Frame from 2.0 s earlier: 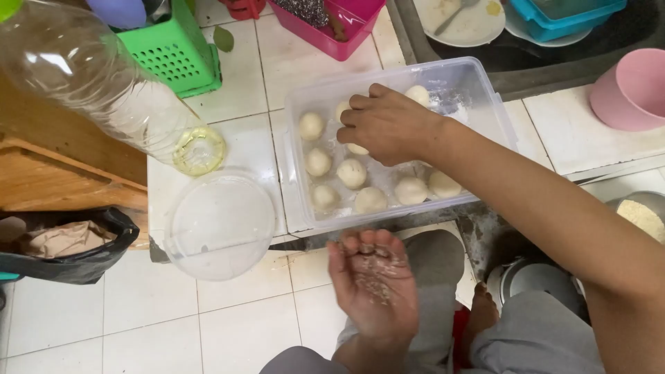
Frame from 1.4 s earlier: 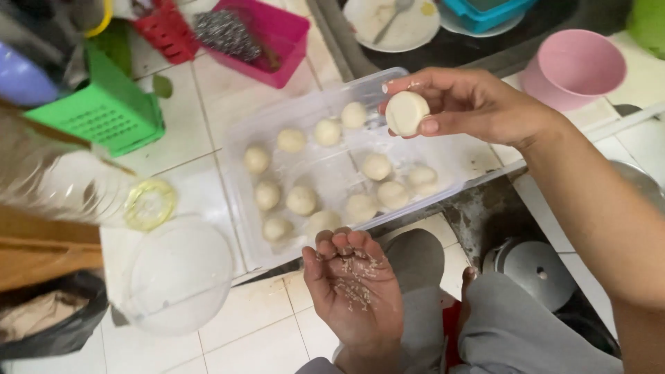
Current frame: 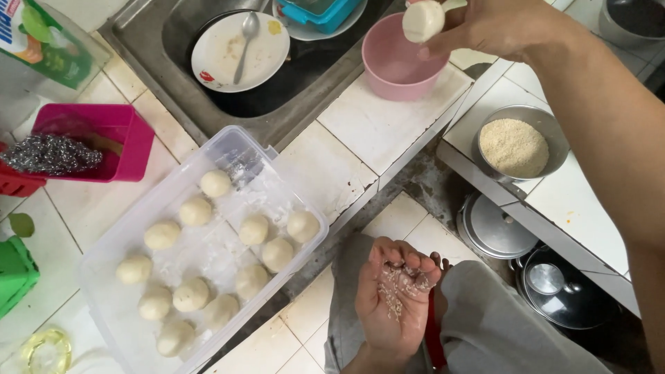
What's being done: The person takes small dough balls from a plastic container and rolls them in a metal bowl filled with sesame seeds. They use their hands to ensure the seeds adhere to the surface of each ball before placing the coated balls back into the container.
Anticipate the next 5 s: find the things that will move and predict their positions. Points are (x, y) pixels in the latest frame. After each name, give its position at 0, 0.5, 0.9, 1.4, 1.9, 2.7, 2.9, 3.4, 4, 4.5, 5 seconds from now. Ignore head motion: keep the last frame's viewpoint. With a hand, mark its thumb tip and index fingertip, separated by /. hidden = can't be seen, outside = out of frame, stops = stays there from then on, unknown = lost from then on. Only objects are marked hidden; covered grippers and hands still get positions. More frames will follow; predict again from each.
small white dough ball: (423, 21) (478, 27) (534, 138) (521, 154) (521, 154) (512, 164) (504, 167) (505, 159) (506, 150) (511, 150) (517, 150)
metal bowl of sesame seeds: (522, 143) (522, 143) (522, 143) (513, 152) (511, 166) (536, 127) stops
left hand: (375, 255)/(397, 262) (393, 239)/(415, 246) (428, 205)/(443, 210) (423, 206)/(437, 208) (419, 210)/(433, 213) (488, 170)/(513, 137) (484, 166)/(491, 152) (508, 166)/(531, 143) (494, 179)/(488, 169) (516, 160)/(524, 133) (521, 166)/(527, 149)
right hand: (425, 54)/(412, 16) (483, 56)/(509, 12) (527, 151)/(546, 126) (549, 166)/(555, 165) (553, 171)/(548, 182) (560, 155)/(578, 133) (558, 156)/(573, 133) (557, 157)/(579, 131) (555, 154)/(575, 128) stops

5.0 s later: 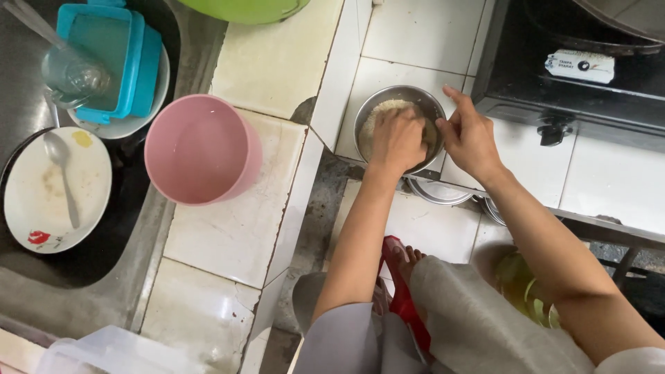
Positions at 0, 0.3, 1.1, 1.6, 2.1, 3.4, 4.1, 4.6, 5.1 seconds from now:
small white dough ball: (412, 129) (414, 130) (410, 129) (416, 124) (411, 125) (419, 120) (425, 124) (421, 127) (419, 125)
left hand: (422, 144)/(421, 122) (423, 142)/(411, 118) (395, 151)/(388, 139) (417, 141)/(407, 117) (410, 142)/(408, 115) (416, 136)/(410, 134) (434, 137)/(423, 110) (429, 146)/(425, 107) (418, 141)/(423, 110)

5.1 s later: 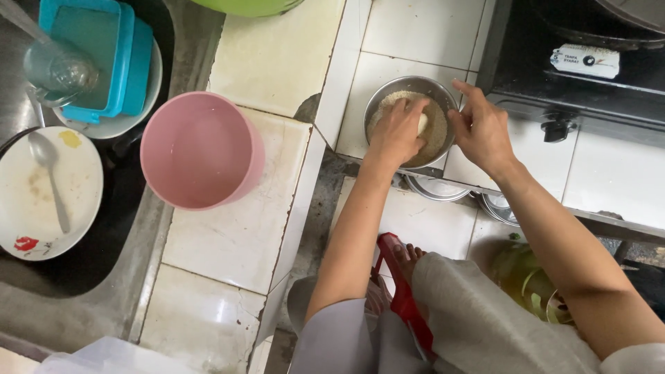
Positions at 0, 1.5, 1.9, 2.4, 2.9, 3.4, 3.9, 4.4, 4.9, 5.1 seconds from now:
small white dough ball: (420, 123) (419, 128) (418, 131) (407, 118) (407, 119) (419, 127) (420, 128) (419, 130) stops
left hand: (420, 139)/(425, 108) (385, 80)/(431, 102) (389, 78)/(434, 102) (377, 90)/(401, 82) (369, 97)/(394, 87) (380, 88)/(427, 90) (373, 86)/(432, 96) (385, 83)/(427, 105) (374, 82)/(424, 86) (373, 82)/(423, 88)
right hand: (455, 112)/(457, 85) (415, 156)/(415, 109) (414, 153)/(411, 110) (427, 152)/(411, 117) (411, 133)/(406, 108) (423, 144)/(408, 104) (418, 153)/(410, 113) (414, 158)/(410, 111) (417, 147)/(409, 112) (412, 155)/(406, 115)

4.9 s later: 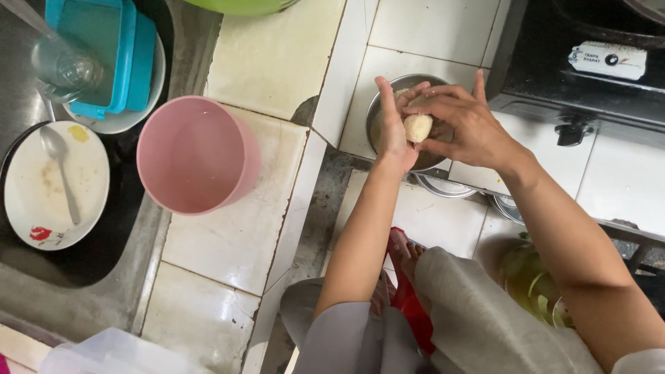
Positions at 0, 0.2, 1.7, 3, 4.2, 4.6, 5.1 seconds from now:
small white dough ball: (418, 127) (416, 129) (421, 129) (407, 119) (424, 121) (423, 128) (426, 123)
left hand: (377, 79)/(429, 83) (375, 80)/(428, 85) (372, 83)/(431, 89) (347, 98)/(420, 88) (373, 87)/(433, 82) (380, 86)/(425, 78) (378, 82)/(435, 82)
right hand: (418, 148)/(411, 112) (413, 156)/(408, 114) (419, 150)/(414, 111) (419, 159)/(415, 96) (417, 145)/(409, 98) (415, 148)/(410, 96) (417, 144)/(414, 106)

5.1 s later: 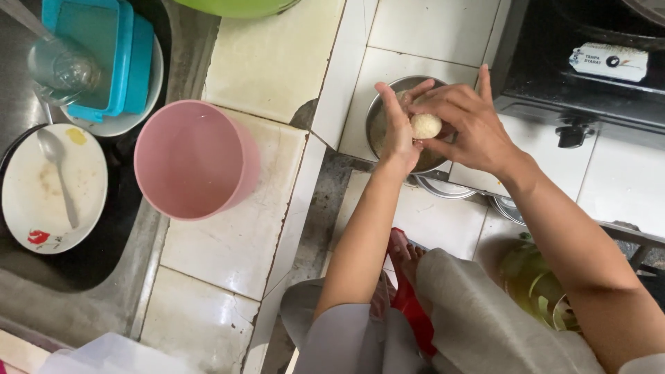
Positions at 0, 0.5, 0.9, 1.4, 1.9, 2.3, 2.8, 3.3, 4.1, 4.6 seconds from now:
small white dough ball: (425, 126) (424, 129) (421, 134) (421, 131) (418, 134) (417, 132) (413, 131) (413, 124) (420, 132) (411, 127)
left hand: (377, 85)/(434, 84) (380, 84)/(433, 93) (378, 85)/(438, 100) (376, 84)/(435, 100) (379, 82)/(432, 104) (382, 81)/(435, 102) (366, 90)/(417, 96) (357, 85)/(423, 86) (380, 79)/(440, 89) (363, 85)/(427, 91)
right hand: (416, 146)/(413, 108) (421, 158)/(417, 98) (418, 163)/(411, 104) (414, 157)/(412, 110) (419, 159)/(414, 114) (416, 154)/(411, 110) (410, 151)/(407, 104) (418, 149)/(413, 101) (414, 153)/(408, 107) (409, 161)/(418, 99)

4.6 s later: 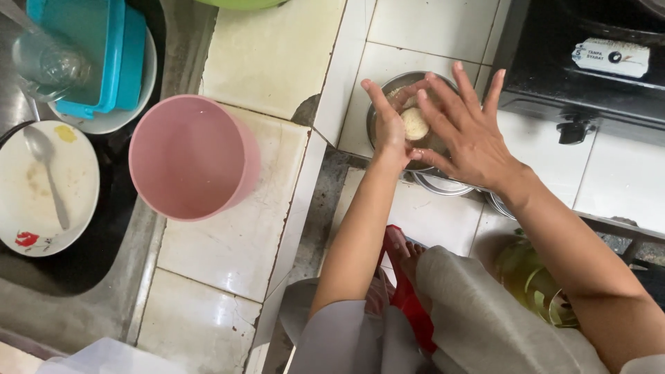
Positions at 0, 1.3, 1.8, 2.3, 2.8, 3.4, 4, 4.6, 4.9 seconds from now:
left hand: (364, 81)/(429, 87) (386, 77)/(442, 88) (391, 75)/(436, 81) (382, 79)/(437, 85) (358, 85)/(432, 80) (372, 80)/(428, 79) (393, 72)/(445, 96) (393, 81)/(442, 99) (372, 80)/(436, 84)
right hand: (412, 158)/(422, 94) (419, 150)/(416, 101) (415, 158)/(417, 94) (413, 152)/(413, 95) (439, 123)/(405, 109) (424, 146)/(416, 105) (420, 156)/(413, 101) (415, 166)/(412, 108) (414, 165)/(412, 98)

